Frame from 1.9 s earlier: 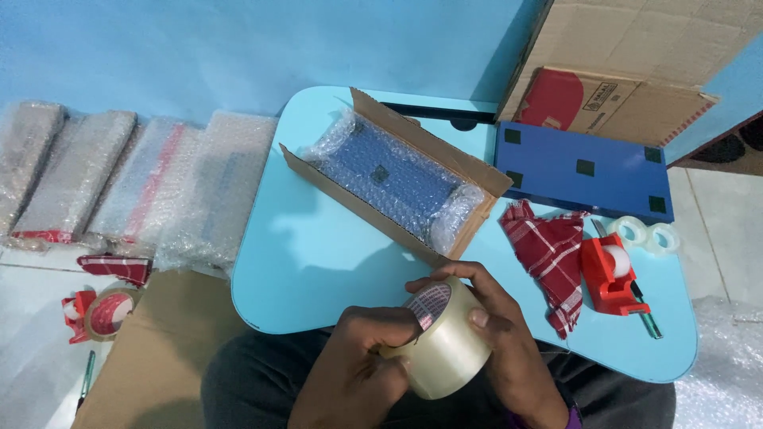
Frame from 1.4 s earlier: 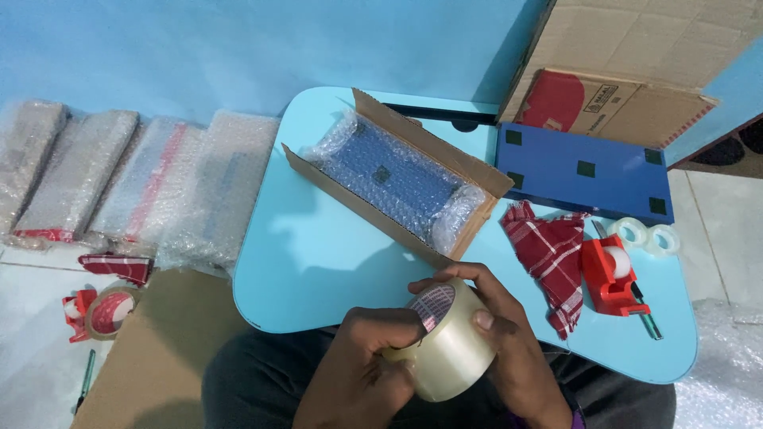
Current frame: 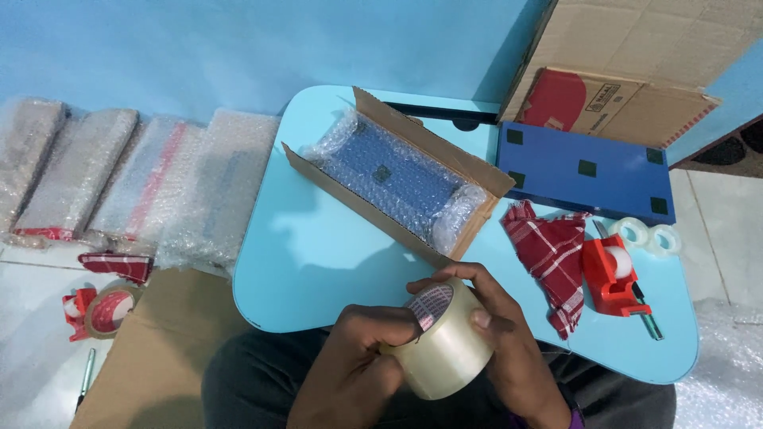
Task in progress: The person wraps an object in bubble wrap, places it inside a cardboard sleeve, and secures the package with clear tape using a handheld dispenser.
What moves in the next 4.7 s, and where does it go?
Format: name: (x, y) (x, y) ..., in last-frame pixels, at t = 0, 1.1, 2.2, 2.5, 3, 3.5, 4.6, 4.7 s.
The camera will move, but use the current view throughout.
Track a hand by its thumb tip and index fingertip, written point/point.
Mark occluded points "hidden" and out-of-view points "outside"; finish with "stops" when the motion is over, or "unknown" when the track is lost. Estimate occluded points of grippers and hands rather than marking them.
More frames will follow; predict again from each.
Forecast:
large clear packing tape roll: (440, 338) (454, 288) (461, 296) (482, 312) (482, 328) (477, 331) (494, 333) (496, 332)
left hand: (401, 372)/(410, 371) (454, 364)/(452, 351) (432, 354)/(447, 336) (441, 375)/(448, 357) (440, 376)/(442, 374) (452, 383)/(441, 376) (471, 401)/(470, 383) (469, 399)/(465, 387)
right hand: (471, 319)/(433, 271) (491, 351)/(470, 312) (448, 365)/(456, 325) (462, 379)/(464, 343) (451, 400)/(452, 363) (451, 397)/(451, 363) (471, 400)/(477, 355) (472, 398)/(478, 355)

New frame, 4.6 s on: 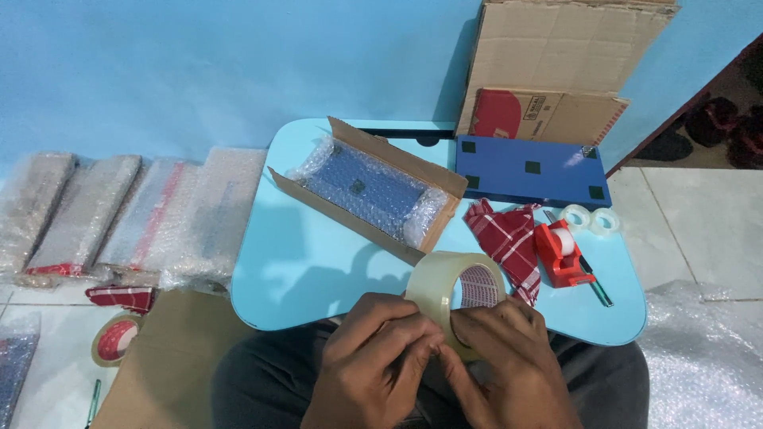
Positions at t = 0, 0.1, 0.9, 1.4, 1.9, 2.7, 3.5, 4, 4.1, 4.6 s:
large clear packing tape roll: (454, 298) (456, 297) (444, 305) (442, 305) (446, 303) (453, 334) (446, 355) (444, 352) (443, 354) (441, 369)
left hand: (434, 345)/(433, 332) (433, 345)/(429, 335) (415, 349)/(418, 333) (415, 350)/(412, 338) (415, 351)/(420, 334) (415, 358)/(418, 344) (408, 338)/(412, 339) (408, 345)/(403, 300) (409, 345)/(403, 307) (407, 359)/(396, 344)
right hand: (445, 362)/(447, 323) (446, 360)/(448, 324) (434, 369)/(430, 340) (430, 369)/(425, 347) (438, 364)/(437, 337) (436, 369)/(444, 353) (434, 361)/(435, 353) (434, 353)/(433, 350) (434, 354)/(434, 355) (428, 369)/(434, 326)

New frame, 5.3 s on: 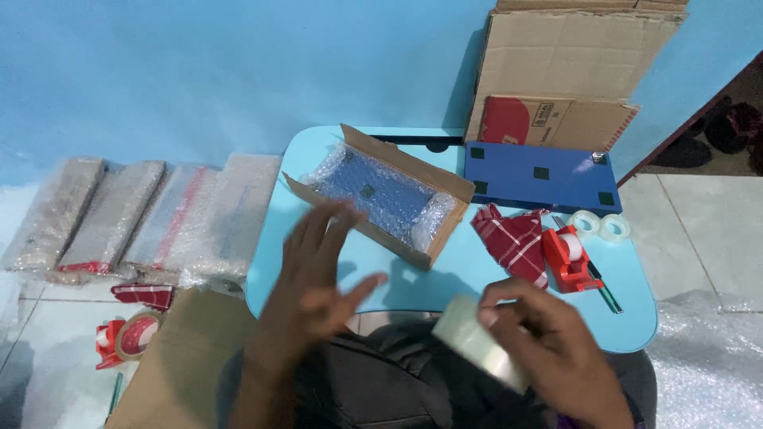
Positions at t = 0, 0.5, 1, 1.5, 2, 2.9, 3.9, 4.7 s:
large clear packing tape roll: (482, 343) (511, 327) (510, 326) (442, 215) (474, 207) (498, 340) (504, 341) (513, 274)
cardboard sleeve with bubble-wrapped blue item: (379, 197) (393, 184) (381, 210) (375, 261) (376, 263) (385, 261) (375, 260) (371, 261)
left hand: (382, 281)/(365, 217) (385, 221)/(397, 133) (394, 229)/(369, 182) (407, 263)/(354, 232) (409, 267)/(349, 225) (333, 256)/(308, 209) (302, 277)/(293, 242) (296, 291)/(293, 265)
right hand: (488, 318)/(478, 314) (525, 319)/(522, 317) (528, 321)/(525, 314) (479, 184)/(482, 179) (515, 173)/(516, 168) (530, 325)/(530, 314) (529, 326)/(531, 318) (510, 239)/(501, 242)

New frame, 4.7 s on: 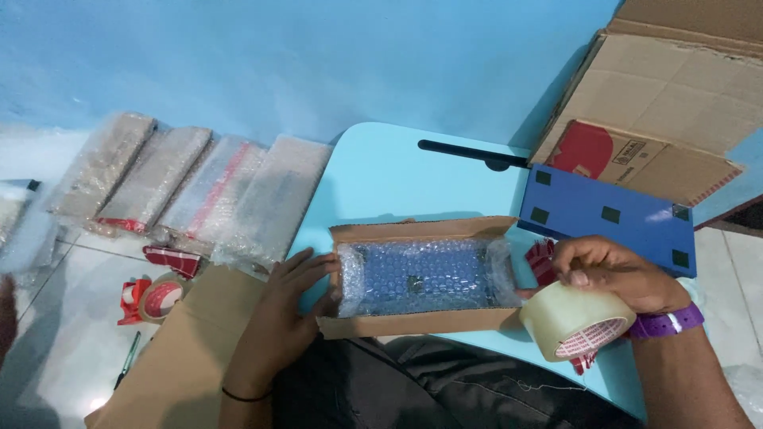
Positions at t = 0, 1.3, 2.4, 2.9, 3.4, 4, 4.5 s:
large clear packing tape roll: (577, 321) (558, 330) (423, 247) (475, 220) (577, 205) (610, 278) (474, 247)
cardboard sleeve with bubble-wrapped blue item: (420, 276) (425, 268) (412, 272) (414, 267) (429, 272) (430, 260) (427, 270)
left hand: (339, 297)/(338, 268) (395, 303)/(394, 234) (377, 312)/(360, 242) (373, 298)/(359, 246) (452, 327)/(426, 240) (456, 307)/(433, 235) (448, 316)/(422, 260)
right hand: (580, 281)/(567, 281) (579, 307)/(579, 306) (406, 218)/(404, 220) (492, 175)/(490, 171) (635, 168)/(619, 176) (681, 247)/(664, 243) (466, 225)/(461, 225)

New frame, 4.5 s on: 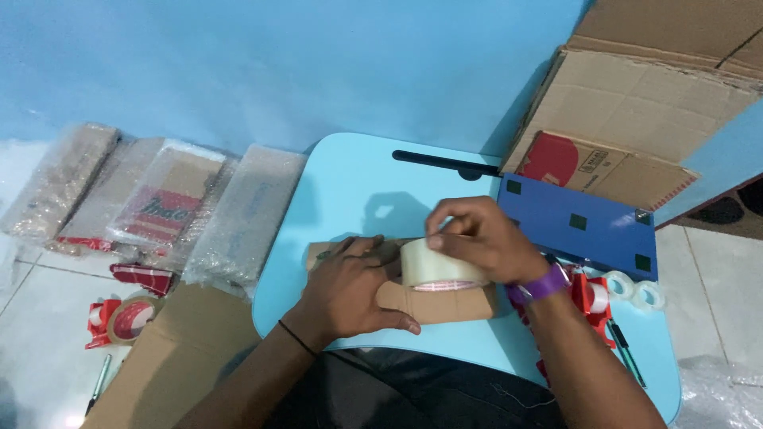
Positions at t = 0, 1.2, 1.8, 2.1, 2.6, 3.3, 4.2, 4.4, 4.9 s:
large clear packing tape roll: (445, 263) (397, 267) (378, 272) (369, 272) (371, 274) (465, 292) (434, 265) (431, 269) (435, 260)
cardboard sleeve with bubble-wrapped blue item: (401, 286) (396, 294) (368, 298) (370, 300) (370, 300) (387, 292) (387, 290) (390, 295) (387, 304)
left hand: (421, 334)/(395, 276) (379, 309)/(355, 258) (332, 290)/(315, 231) (313, 270)/(322, 272) (318, 273)/(326, 275) (416, 339)/(383, 315) (423, 303)/(397, 251) (424, 307)/(373, 238) (388, 306)/(353, 233)
right hand: (436, 242)/(432, 241) (375, 247)/(371, 253) (338, 246)/(339, 257) (325, 250)/(332, 261) (335, 248)/(339, 252) (480, 252)/(464, 257) (437, 224)/(427, 225) (427, 227)/(418, 226) (410, 221)/(418, 230)

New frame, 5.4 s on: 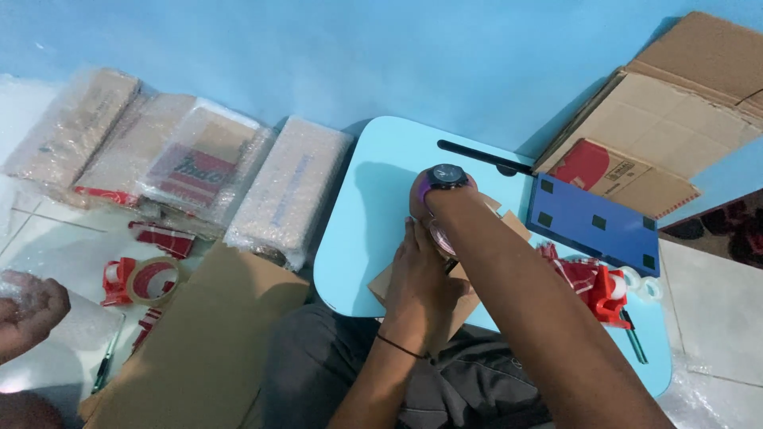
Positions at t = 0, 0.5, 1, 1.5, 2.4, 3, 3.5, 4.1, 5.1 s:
large clear packing tape roll: (444, 238) (461, 242) (487, 263) (494, 275) (500, 281) (531, 331) (502, 336) (495, 396) (542, 384)
cardboard sleeve with bubble-wrapped blue item: (448, 274) (443, 276) (447, 280) (449, 276) (453, 284) (462, 285) (472, 291) (492, 328) (437, 349)
left hand: (472, 289)/(418, 224) (460, 285)/(429, 233) (471, 289)/(429, 239) (472, 290)/(437, 237) (473, 328)/(455, 250) (468, 332)/(452, 259) (469, 339)/(445, 259) (461, 393)/(475, 300) outside/(423, 361)
right hand: (435, 211)/(447, 217) (426, 223)/(445, 211) (463, 228)/(465, 221) (461, 253)/(462, 239) (473, 248)/(474, 240) (524, 297)/(515, 276) (500, 322)/(500, 290) (491, 389)/(506, 312) (532, 409)/(524, 360)

